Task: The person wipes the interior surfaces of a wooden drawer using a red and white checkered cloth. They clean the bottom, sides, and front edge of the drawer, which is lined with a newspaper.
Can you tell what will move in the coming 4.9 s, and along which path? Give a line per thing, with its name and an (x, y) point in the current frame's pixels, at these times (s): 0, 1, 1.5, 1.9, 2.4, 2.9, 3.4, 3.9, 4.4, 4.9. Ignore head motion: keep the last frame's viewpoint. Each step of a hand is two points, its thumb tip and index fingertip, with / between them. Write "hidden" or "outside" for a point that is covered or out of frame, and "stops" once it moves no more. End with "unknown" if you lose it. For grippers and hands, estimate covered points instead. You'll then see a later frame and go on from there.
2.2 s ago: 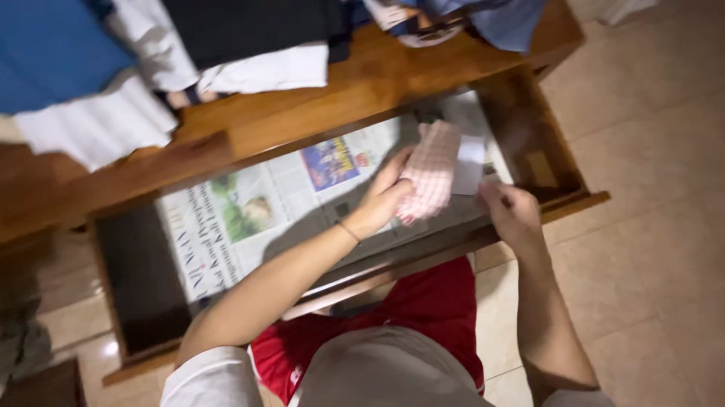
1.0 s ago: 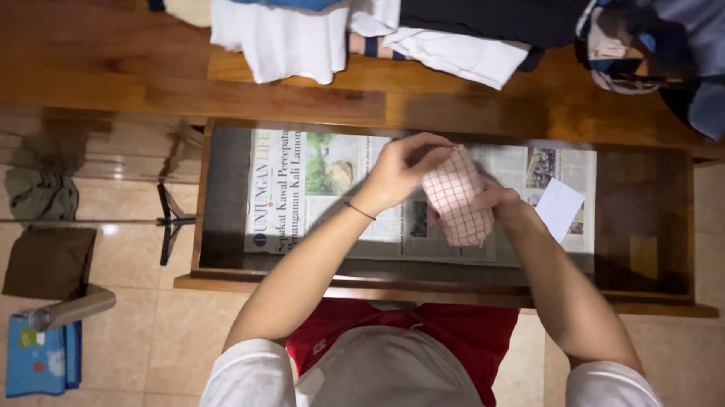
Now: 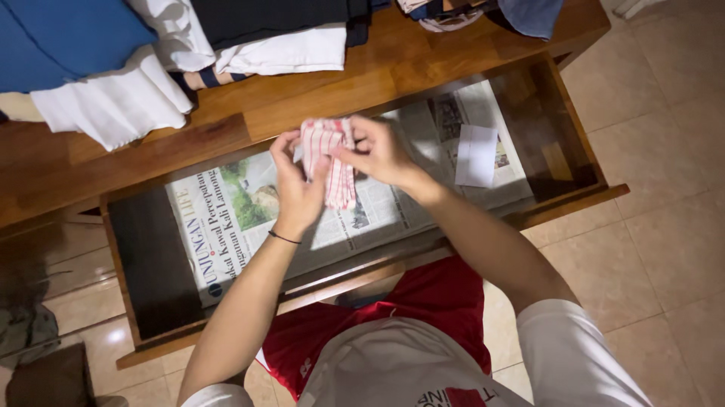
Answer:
red and white checkered cloth: (330, 158) (373, 187) (523, 128) (579, 141) (578, 112) (588, 143) (592, 177) (595, 186) (546, 94) (508, 104)
left hand: (327, 154)/(295, 131) (373, 199)/(370, 166) (486, 160)/(528, 124) (554, 157)/(593, 145) (549, 135)/(594, 111) (555, 167)/(600, 144) (567, 196)/(606, 193) (568, 211)/(606, 203) (513, 116)/(562, 92) (510, 98)/(512, 108)
right hand: (334, 147)/(335, 129) (600, 38)/(609, 20) (599, 38)/(586, 23) (593, 35)/(585, 24) (597, 31)/(588, 35) (682, 36)/(686, 25) (512, 237)/(505, 232) (517, 244)/(510, 237) (517, 248)/(507, 241) (513, 251)/(501, 243)

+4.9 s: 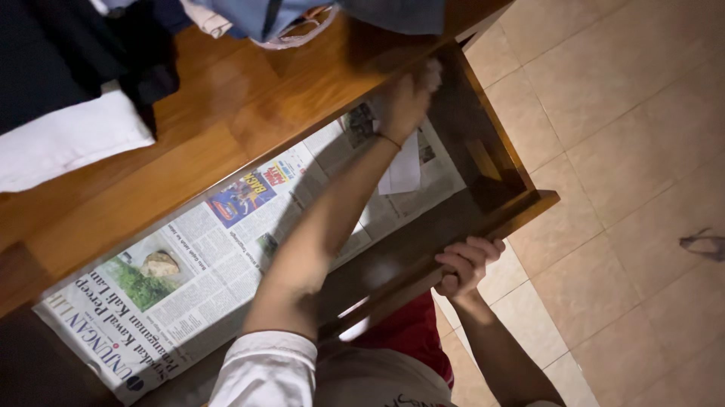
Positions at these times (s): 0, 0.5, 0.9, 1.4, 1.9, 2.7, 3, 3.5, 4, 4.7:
red and white checkered cloth: (428, 77) (442, 75) (465, 101) (520, 150) (521, 152) (411, 227) (310, 262) (174, 240) (199, 244) (146, 249)
left hand: (429, 72)/(434, 80) (449, 103)/(450, 59) (448, 145)/(477, 108) (484, 180)/(534, 169) (494, 188)/(536, 172) (398, 253)/(429, 242) (302, 286)/(322, 252) (159, 285)/(113, 246) (175, 273)/(157, 232) (137, 263)/(115, 238)
right hand: (453, 273)/(441, 258) (457, 268)/(446, 256) (457, 267)/(448, 253) (454, 265)/(446, 252) (454, 261)/(448, 250) (456, 238)/(447, 232) (381, 220)/(377, 210) (176, 191)/(175, 185) (194, 202)/(185, 189) (177, 233)/(149, 207)

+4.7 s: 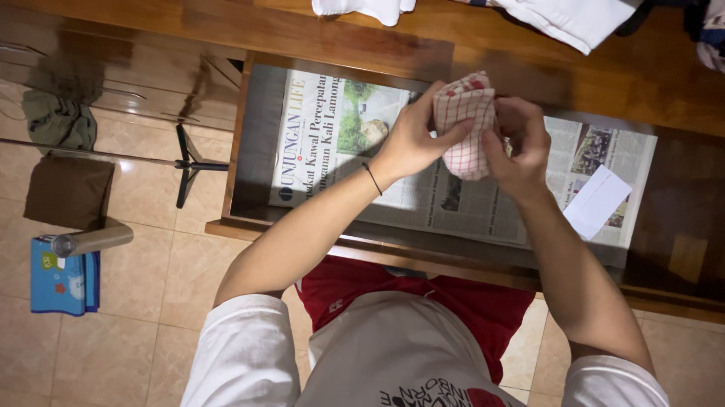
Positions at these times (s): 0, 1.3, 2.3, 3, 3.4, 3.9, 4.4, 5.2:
red and white checkered cloth: (464, 124) (461, 237) (460, 245) (494, 243) (459, 241) (495, 247) (507, 250) (497, 250)
left hand: (468, 129)/(461, 100) (425, 64)/(406, 86) (350, 28)/(347, 43) (358, 25)/(358, 39) (368, 35)/(364, 42) (376, 42)/(369, 47) (383, 45)/(375, 51) (406, 61)/(400, 65)
right hand: (486, 132)/(502, 100) (478, 229)/(479, 233) (473, 254)/(475, 249) (493, 246)/(501, 253) (451, 238)/(465, 242) (493, 248)/(511, 264) (521, 258)/(518, 253) (491, 252)/(499, 248)

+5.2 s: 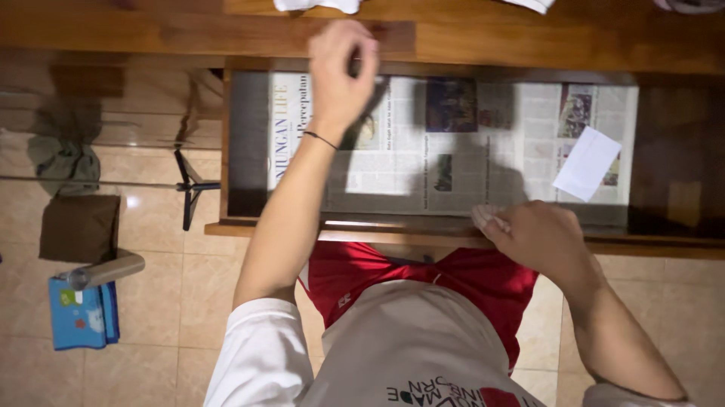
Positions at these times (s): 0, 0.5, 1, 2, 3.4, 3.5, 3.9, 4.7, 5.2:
red and white checkered cloth: (487, 219) (466, 160) (446, 189) (417, 214) (425, 221) (399, 221) (400, 228) (427, 226) (438, 220)
left hand: (371, 45)/(366, 50) (465, 147)/(469, 128) (444, 106)/(433, 97) (405, 77)/(395, 90) (385, 68)/(385, 61) (388, 68)/(389, 58) (407, 83)/(406, 75) (408, 227)/(413, 228) (436, 222)/(441, 228)
right hand: (481, 220)/(490, 218) (469, 178)/(469, 143) (459, 196)/(444, 167) (422, 216)/(416, 224) (424, 224)/(422, 228) (416, 222)/(396, 220) (424, 229)/(398, 225) (532, 100)/(511, 103) unknown

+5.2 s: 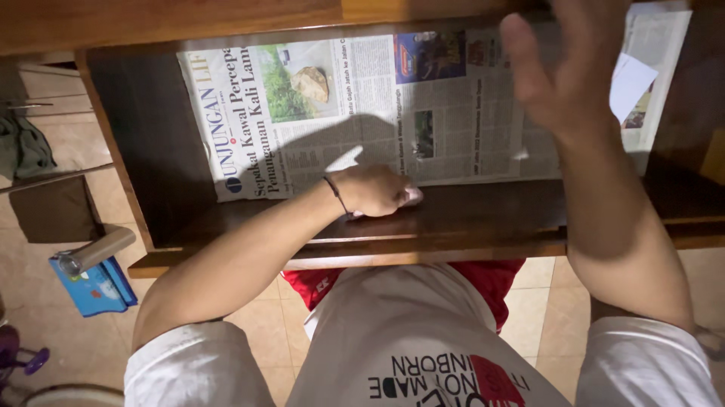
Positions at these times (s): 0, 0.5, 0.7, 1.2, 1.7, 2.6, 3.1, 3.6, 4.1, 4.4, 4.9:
red and white checkered cloth: (410, 196) (436, 199) (504, 209) (500, 200) (495, 196) (496, 198) (479, 202) (499, 207) (506, 209) (378, 195) (424, 200)
left hand: (406, 201)/(416, 203) (428, 207)/(455, 195) (484, 212)/(511, 201) (477, 208)/(504, 196) (490, 205)/(506, 199) (491, 214)/(490, 211) (470, 220)/(462, 208) (500, 225)/(493, 201) (513, 234)/(488, 220) (407, 214)/(385, 190) (463, 233)/(429, 202)

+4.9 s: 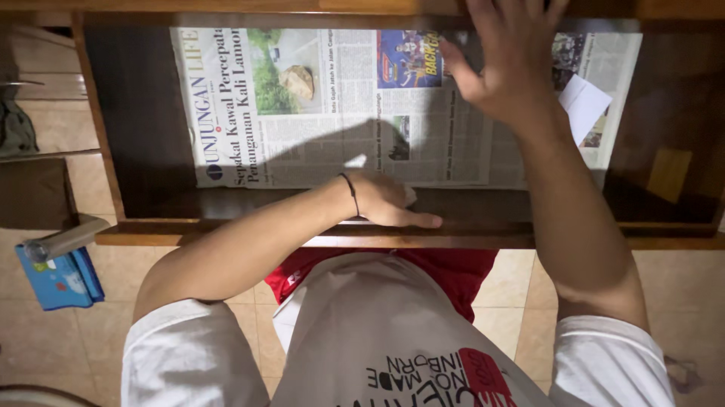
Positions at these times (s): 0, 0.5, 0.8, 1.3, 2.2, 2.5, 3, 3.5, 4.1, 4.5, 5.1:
red and white checkered cloth: (406, 194) (426, 204) (439, 205) (434, 206) (435, 199) (460, 143) (445, 73) (449, 80) (391, 195) (399, 192) (376, 200)
left hand: (440, 226)/(410, 199) (435, 227)/(429, 213) (444, 230)/(435, 210) (442, 225)/(438, 200) (428, 216)/(425, 200) (442, 168)/(456, 120) (420, 82)/(405, 33) (420, 67)/(407, 27) (399, 55)/(393, 26) (424, 113)/(426, 99) (437, 110)/(433, 107)
right hand: (444, 48)/outside (468, 51)/outside (454, 36)/outside (446, 53)/outside (463, 23)/outside (516, 44)/(484, 49) (490, 59)/(488, 54) (478, 112)/(426, 50) (388, 201)/(366, 193) (396, 191)/(374, 185) (360, 194)/(353, 185)

